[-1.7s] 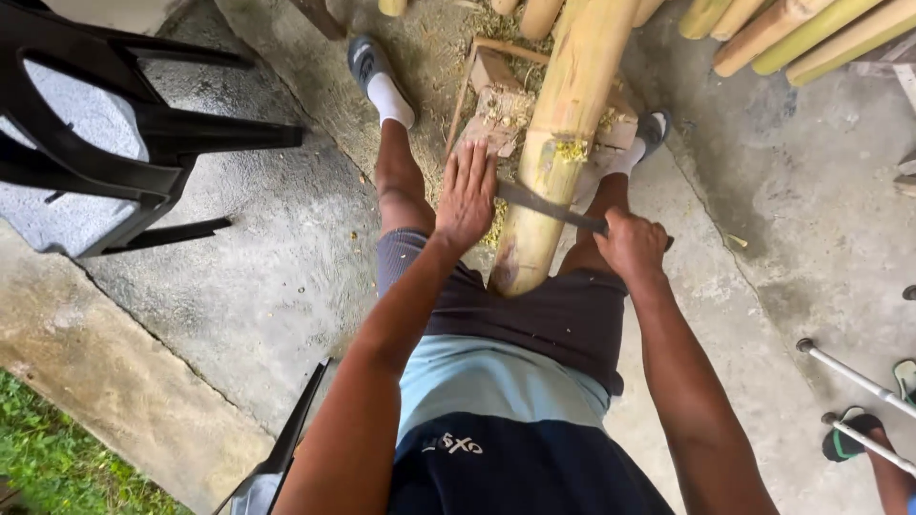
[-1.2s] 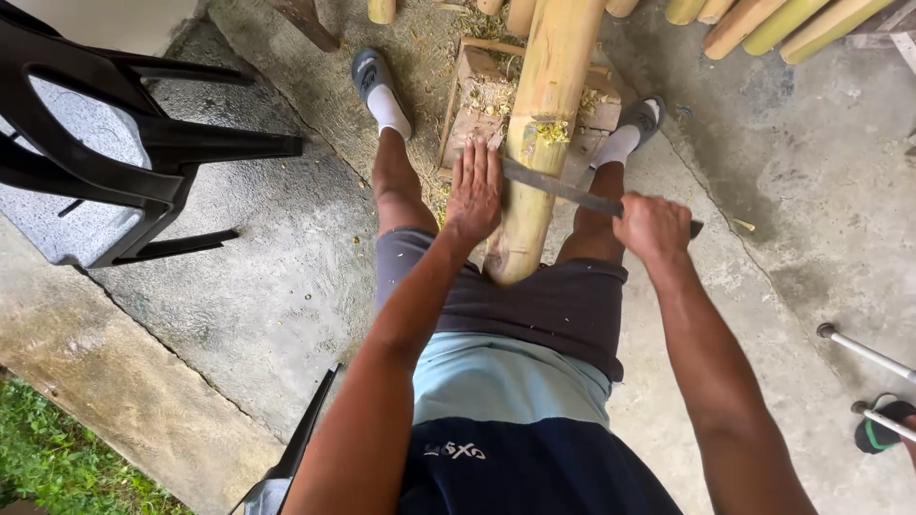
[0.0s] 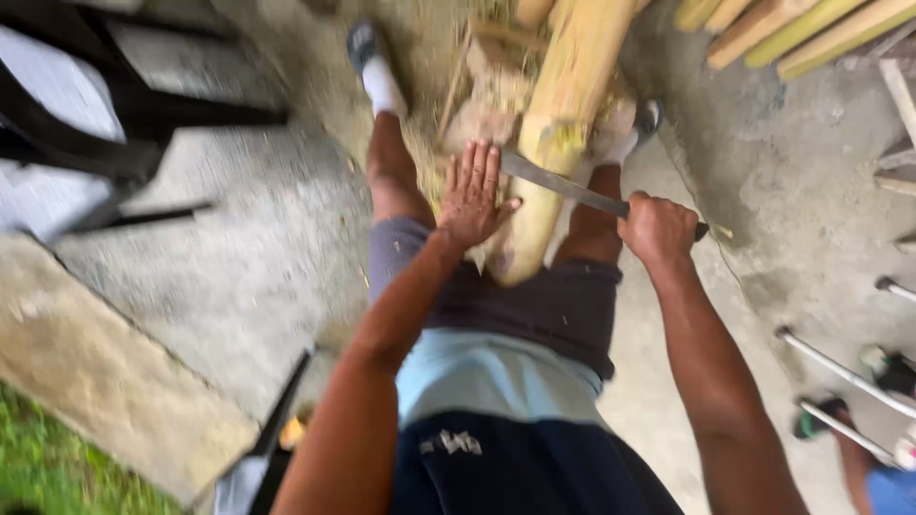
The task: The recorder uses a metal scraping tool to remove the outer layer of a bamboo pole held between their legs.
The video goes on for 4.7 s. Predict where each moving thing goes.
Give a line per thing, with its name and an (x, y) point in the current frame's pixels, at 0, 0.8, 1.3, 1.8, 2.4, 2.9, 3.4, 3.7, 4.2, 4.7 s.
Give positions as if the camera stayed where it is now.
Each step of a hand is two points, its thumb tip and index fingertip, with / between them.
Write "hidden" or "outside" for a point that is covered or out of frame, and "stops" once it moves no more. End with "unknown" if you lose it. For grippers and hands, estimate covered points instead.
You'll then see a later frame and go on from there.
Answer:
long metal machete: (590, 197) (597, 201) (599, 205) (590, 222) (592, 194) (597, 206) (601, 233) (607, 206) (605, 197) (606, 205)
left hand: (519, 212)/(492, 160) (532, 207)/(499, 151) (539, 219)/(499, 160) (531, 236)/(496, 181) (537, 192)/(501, 136) (529, 220)/(491, 160) (527, 252)/(490, 201) (527, 230)/(492, 184) (532, 216)/(492, 164) (535, 226)/(497, 169)
right hand: (626, 214)/(638, 213) (633, 222)/(644, 224) (633, 219)/(645, 221) (629, 238)/(640, 232) (620, 210)/(630, 203) (629, 228)/(637, 223) (636, 240)/(646, 238) (647, 214)/(653, 215) (639, 207)/(649, 205) (641, 217)/(654, 216)

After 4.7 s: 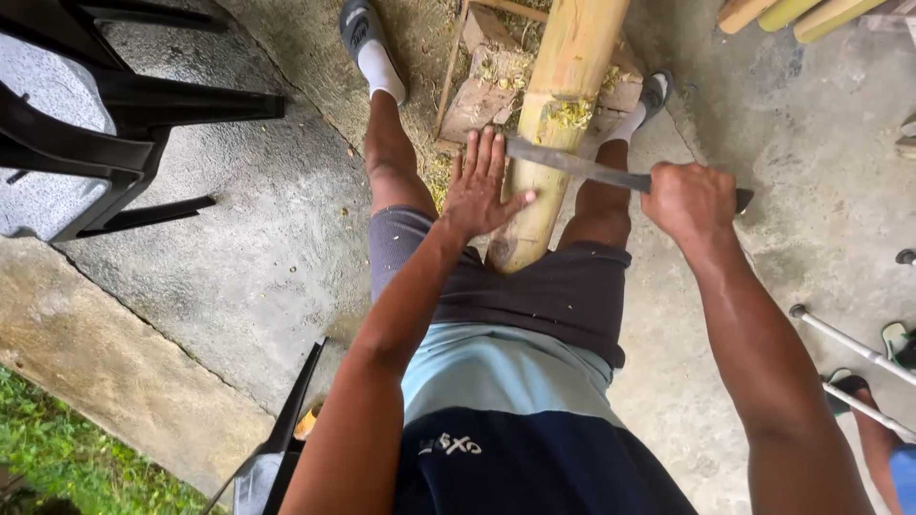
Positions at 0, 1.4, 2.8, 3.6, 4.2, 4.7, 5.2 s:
long metal machete: (613, 176) (621, 192) (597, 162) (553, 212) (537, 189) (536, 179) (532, 189)
left hand: (537, 200)/(497, 139) (549, 196)/(511, 129) (526, 177)/(481, 117) (487, 224)/(466, 164) (485, 160)/(471, 164) (490, 162)/(473, 161) (488, 169)/(465, 174)
right hand: (649, 189)/(663, 187) (656, 212)/(668, 206) (631, 176)/(640, 172) (578, 230)/(592, 229) (579, 206)/(582, 204) (581, 186)/(587, 183) (577, 199)/(583, 195)

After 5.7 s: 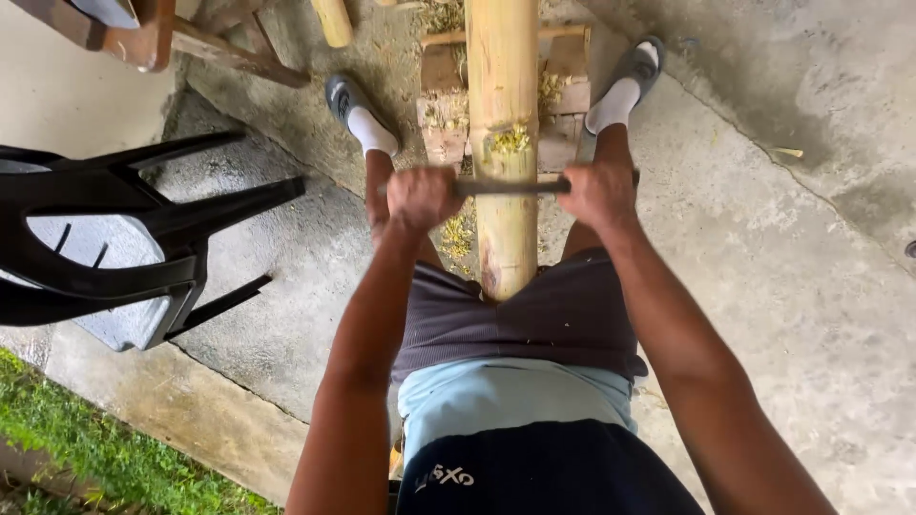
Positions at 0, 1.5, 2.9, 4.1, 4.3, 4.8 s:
long metal machete: (512, 187) (512, 171) (540, 186) (542, 208) (543, 267) (534, 156)
left hand: (458, 184)/(438, 200) (467, 161)/(440, 181) (477, 180)/(461, 192) (473, 199)/(470, 205) (484, 266)/(476, 266) (472, 157)/(461, 166)
right hand: (563, 190)/(566, 184) (562, 167)/(565, 163) (579, 176)/(590, 173) (587, 204)/(597, 205) (583, 258)/(590, 258) (588, 164)/(596, 154)

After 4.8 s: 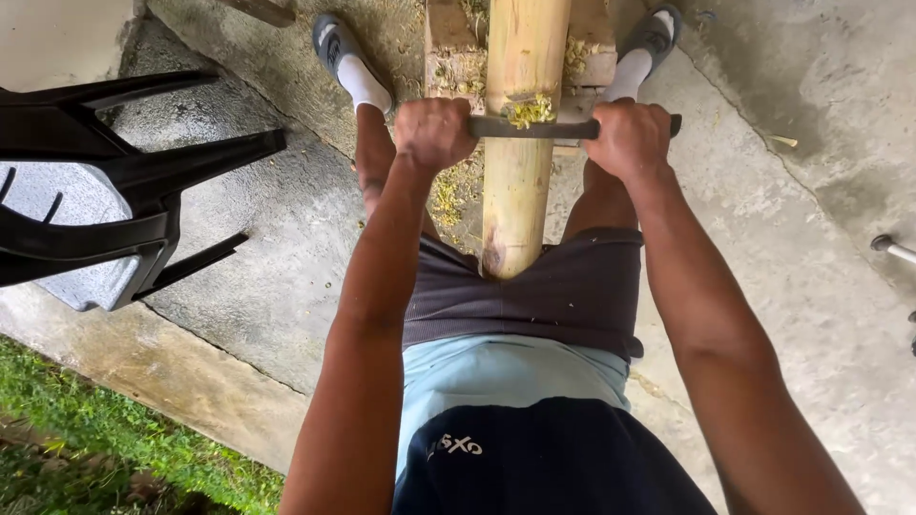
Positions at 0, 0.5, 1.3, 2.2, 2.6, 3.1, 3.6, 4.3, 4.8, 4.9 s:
long metal machete: (535, 129) (527, 238) (522, 226) (514, 198) (519, 141) (519, 154) (540, 173) (558, 127) (556, 123) (556, 147)
left hand: (470, 124)/(458, 134) (470, 241)/(461, 236) (464, 237)/(452, 235) (465, 182)/(451, 181) (462, 125)/(446, 129) (459, 135)/(440, 156) (478, 171)/(464, 175) (488, 128)/(469, 149) (480, 133)/(474, 137) (482, 155)/(475, 151)
right hand: (590, 142)/(599, 132) (572, 233)/(577, 235) (567, 217)/(574, 221) (565, 199)/(571, 192) (570, 155)/(579, 144) (574, 159)/(579, 156) (595, 171)/(599, 168) (603, 126)/(611, 123) (595, 117)/(605, 111) (598, 134)/(609, 136)

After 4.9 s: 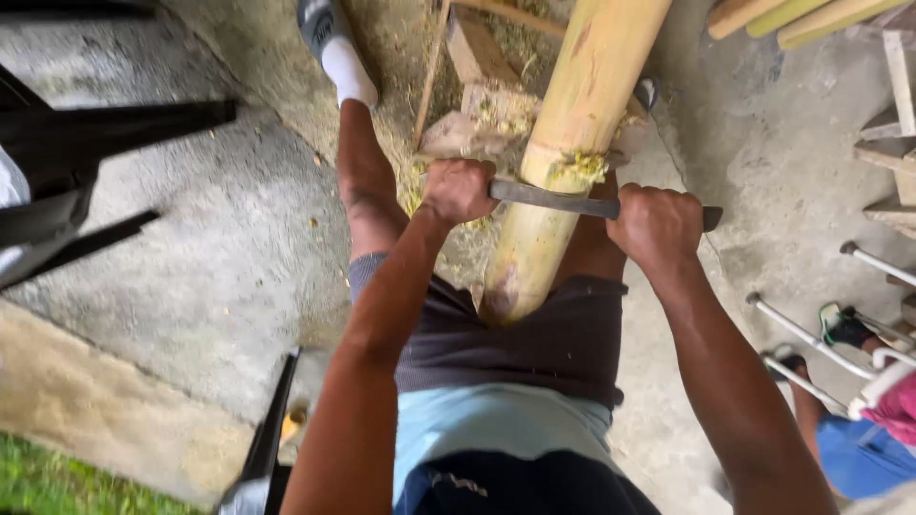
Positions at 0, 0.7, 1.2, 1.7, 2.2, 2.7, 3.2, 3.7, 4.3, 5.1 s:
long metal machete: (575, 203) (570, 182) (576, 192) (568, 223) (569, 227) (575, 210) (579, 193) (582, 204) (594, 203) (594, 211)
left hand: (493, 188)/(486, 182) (494, 182)/(483, 181) (499, 162)/(487, 156) (500, 177)/(486, 178) (492, 179)/(484, 181) (534, 207)/(495, 159) (550, 190)/(502, 147) (559, 194)/(510, 143) (574, 193)/(526, 142) (572, 201)/(525, 153)
right hand: (620, 204)/(632, 210) (616, 180)/(624, 183) (623, 200)/(633, 200) (599, 247)/(619, 242) (589, 251)/(615, 246) (596, 240)/(628, 246) (600, 226)/(632, 230) (603, 241)/(631, 247) (614, 240)/(638, 247) (611, 243)/(634, 252)

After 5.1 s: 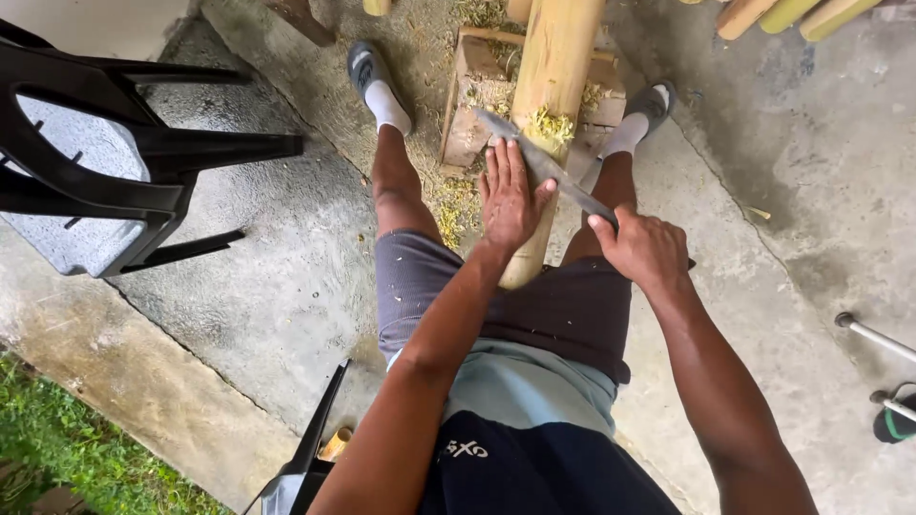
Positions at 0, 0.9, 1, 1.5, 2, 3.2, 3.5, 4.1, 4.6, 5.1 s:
long metal machete: (575, 190) (570, 163) (573, 166) (572, 190) (547, 151) (525, 166) (535, 137) (512, 162) (535, 147) (541, 172)
left hand: (554, 184)/(507, 145) (554, 162)/(503, 124) (551, 156)/(501, 116) (554, 205)/(520, 155) (560, 205)/(497, 174) (555, 202)/(491, 178) (554, 210)/(489, 180) (552, 210)/(486, 181) (552, 213)/(487, 181) (511, 185)/(483, 134)
right hand: (593, 218)/(622, 230) (590, 192)/(620, 195) (591, 195)/(618, 195) (596, 222)/(627, 230) (565, 176)/(598, 175) (552, 192)/(581, 193) (559, 180)/(584, 185) (545, 193)/(570, 196) (551, 186)/(566, 196) (579, 197)/(603, 179)

